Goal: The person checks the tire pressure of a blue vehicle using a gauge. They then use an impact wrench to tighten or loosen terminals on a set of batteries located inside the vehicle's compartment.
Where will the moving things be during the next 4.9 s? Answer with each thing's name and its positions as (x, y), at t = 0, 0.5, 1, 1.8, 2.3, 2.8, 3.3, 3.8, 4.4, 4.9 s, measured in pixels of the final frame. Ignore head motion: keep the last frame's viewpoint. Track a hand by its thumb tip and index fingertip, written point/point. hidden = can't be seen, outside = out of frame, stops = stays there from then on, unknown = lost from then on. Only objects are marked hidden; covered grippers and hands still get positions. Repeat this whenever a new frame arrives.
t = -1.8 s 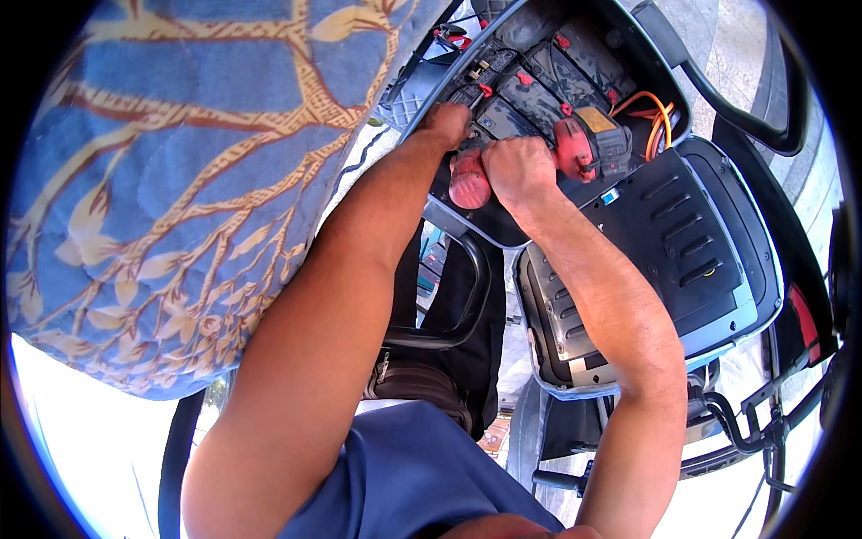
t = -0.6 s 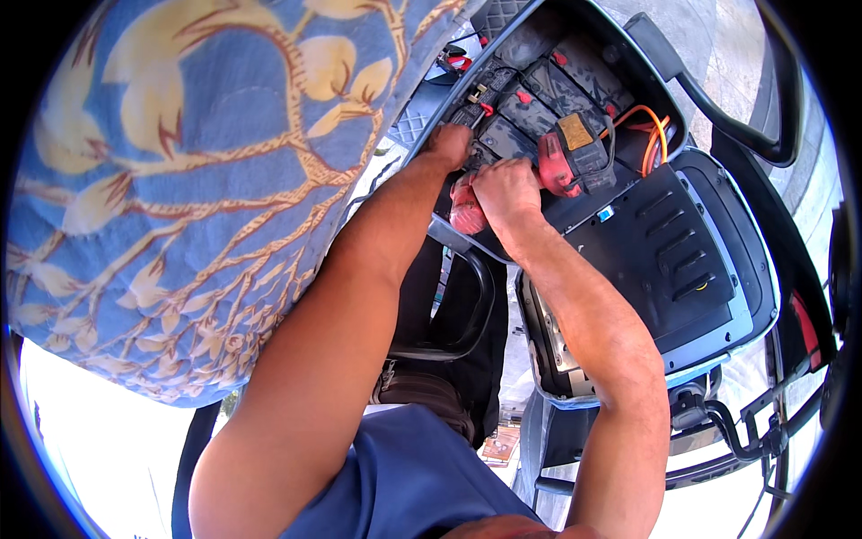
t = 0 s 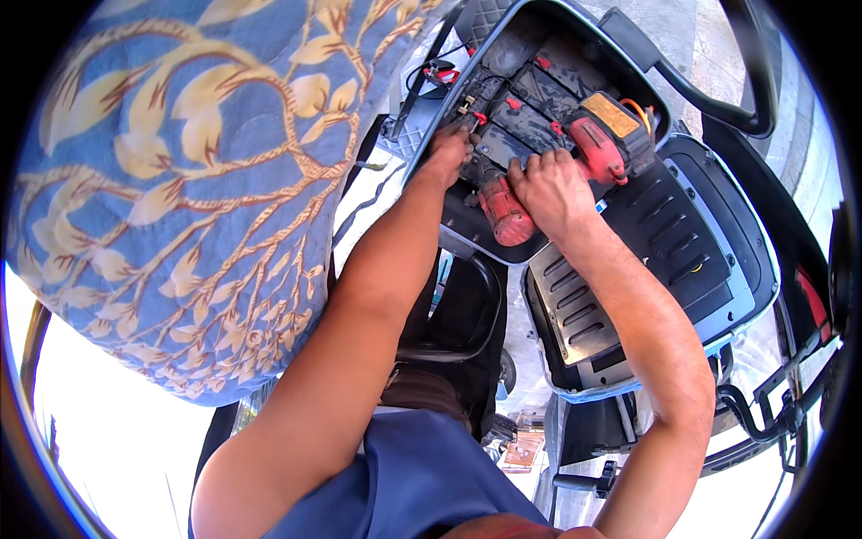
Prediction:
red cordless impact wrench: (555, 170) (554, 161) (552, 162) (552, 158) (552, 161) (556, 153) (554, 152) (557, 143) (559, 149) (554, 163)
left hand: (465, 130)/(475, 129) (469, 123)/(478, 122) (466, 118)/(476, 117) (474, 121)/(484, 121) (471, 123)/(482, 123) (478, 127)/(488, 124) (476, 115)/(484, 119) (476, 110)/(481, 115) (473, 116)/(474, 121) (469, 129)/(475, 131)
right hand: (532, 183)/(530, 171) (530, 174)/(528, 159) (528, 172)/(527, 158) (526, 173)/(525, 158) (524, 171)/(519, 150) (529, 166)/(527, 153) (527, 164)/(517, 138) (532, 155)/(522, 130) (531, 158)/(521, 134) (530, 176)/(516, 153)

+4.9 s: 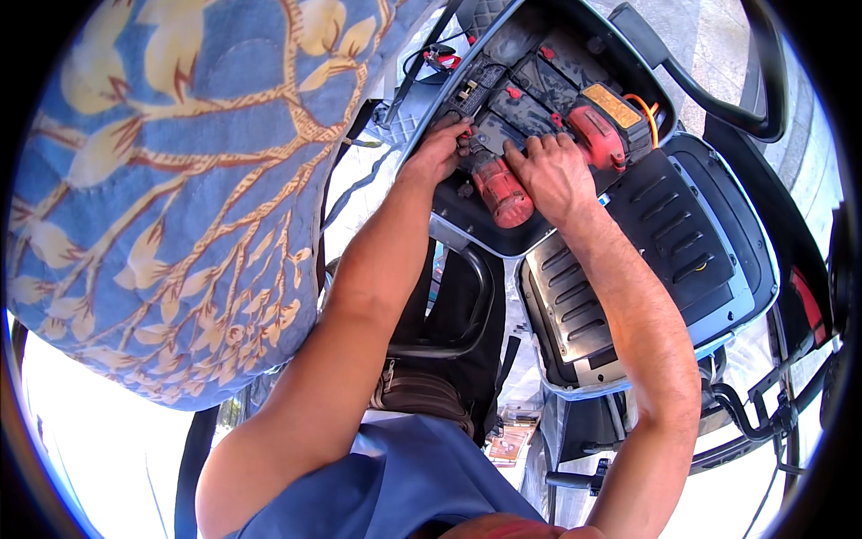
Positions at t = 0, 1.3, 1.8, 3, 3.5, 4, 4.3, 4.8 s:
red cordless impact wrench: (555, 156) (542, 163) (544, 161) (546, 163) (546, 163) (538, 159) stops
left hand: (465, 119)/(471, 121) (475, 129)/(471, 134) (472, 125)/(469, 133) (482, 134)/(473, 138) (477, 131)/(470, 135) stops
right hand: (530, 169)/(516, 144) (516, 178)/(517, 167) (516, 174)/(516, 164) (522, 176)/(523, 169) (521, 176)/(522, 168) (512, 174)/(513, 169) stops

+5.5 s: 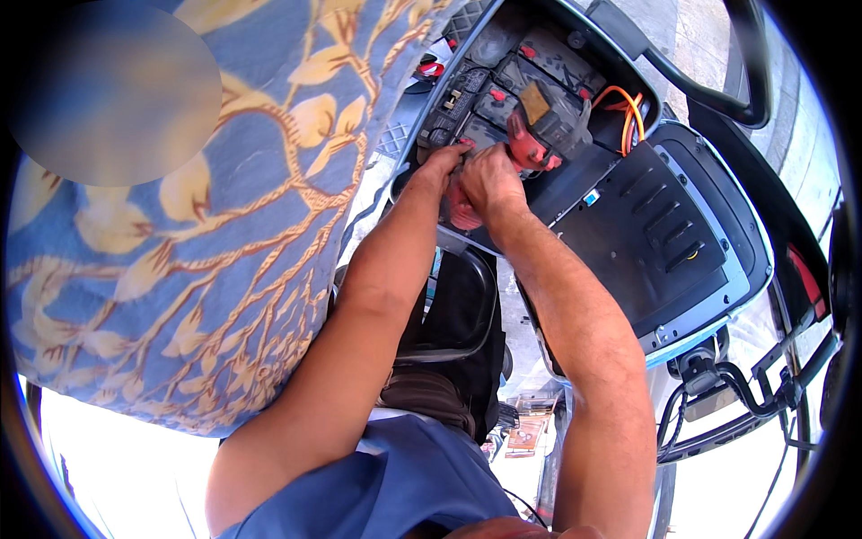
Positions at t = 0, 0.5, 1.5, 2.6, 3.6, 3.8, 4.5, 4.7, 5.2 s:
red cordless impact wrench: (512, 154) (519, 144) (642, 231) (503, 287) (498, 212) (494, 206) (506, 190) (504, 188) (497, 180)
left hand: (470, 140)/(480, 155) (468, 146)/(477, 153) (479, 32)/(511, 66) (471, 115)/(476, 120) (545, 92)/(535, 99) (545, 94)/(536, 101) (531, 115)/(517, 107) (531, 112)/(516, 104) (531, 117)/(527, 112)
right hand: (478, 181)/(484, 172) (490, 169)/(494, 166) (636, 231)/(638, 165) (489, 271)/(495, 259) (488, 188)/(495, 179) (485, 178)/(494, 174) (492, 163)/(493, 168) (490, 164)/(492, 168) (485, 155)/(489, 163)

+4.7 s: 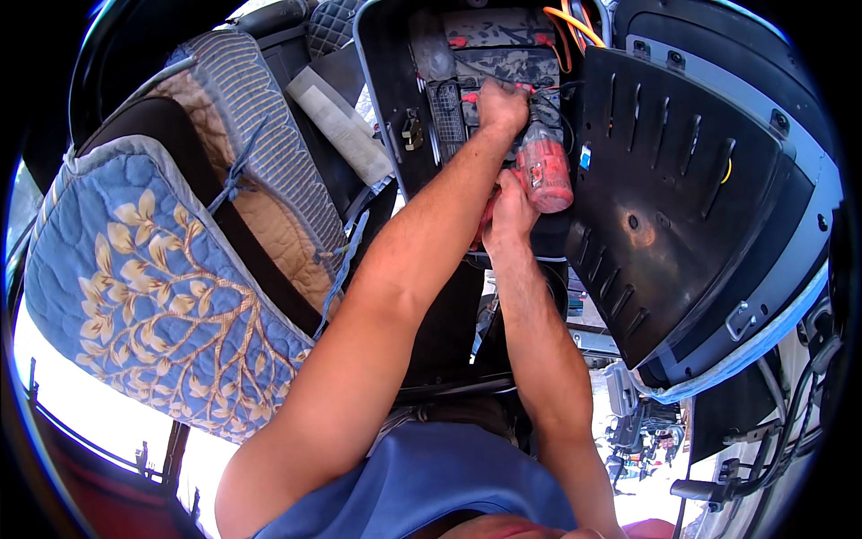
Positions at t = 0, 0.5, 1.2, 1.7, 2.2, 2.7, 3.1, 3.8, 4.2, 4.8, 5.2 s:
red cordless impact wrench: (523, 189) (519, 182) (529, 180) (535, 174) (536, 174) (533, 173) (516, 218) (534, 337) (501, 304) (508, 314) (550, 443)
left hand: (525, 89)/(509, 90) (528, 95)/(523, 92) (543, 108)/(538, 104) (541, 104)/(531, 97) (542, 105)/(532, 100) (542, 102)/(532, 100) (483, 110)/(491, 110) (540, 142)/(543, 146) (477, 137)/(484, 152) (471, 138)/(485, 153) (579, 417)/(577, 380)
right hand: (495, 172)/(500, 174) (495, 164)/(502, 170) (503, 156)/(509, 162) (509, 156)/(525, 150) (513, 152)/(524, 151) (509, 150)/(523, 150) (489, 192)/(504, 189) (498, 330)/(540, 282) (472, 292)/(475, 305) (480, 301)/(486, 302) (602, 449)/(620, 381)

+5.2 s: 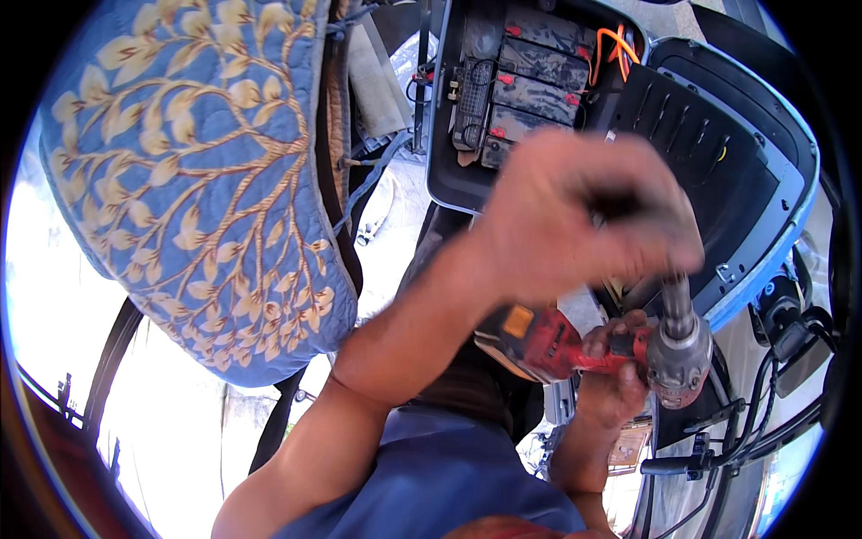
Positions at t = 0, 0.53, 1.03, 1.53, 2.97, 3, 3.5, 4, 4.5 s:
red cordless impact wrench: (599, 350) (631, 377) (638, 366) (639, 366) (640, 353) stops
left hand: (679, 253)/(671, 228) (676, 493)/(679, 481) (688, 494)/(693, 478) (572, 71)/(574, 59) (562, 111)/(557, 88) (566, 119)/(562, 96) (573, 129)/(573, 106) (556, 135)/(555, 115) (554, 127)/(549, 106)
right hand: (625, 376)/(631, 319) (656, 402)/(643, 347) (659, 399)/(639, 341) (681, 406)/(661, 341) (680, 393)/(662, 332) (678, 392)/(663, 333) (678, 391)/(663, 332) (682, 398)/(663, 334) (676, 399)/(664, 333)

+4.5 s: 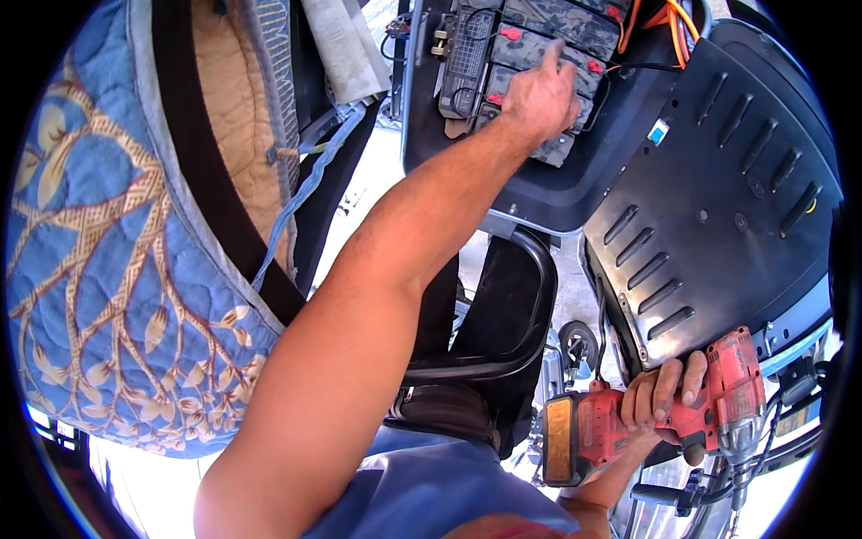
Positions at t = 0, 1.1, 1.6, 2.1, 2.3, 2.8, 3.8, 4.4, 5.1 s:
left hand: (567, 98)/(562, 72) (573, 126)/(573, 100) (586, 122)/(591, 89) (585, 124)/(590, 85) (580, 154)/(590, 120) (561, 178)/(563, 155) (551, 165)/(562, 142) (535, 139)/(532, 113) (497, 100)/(498, 95)

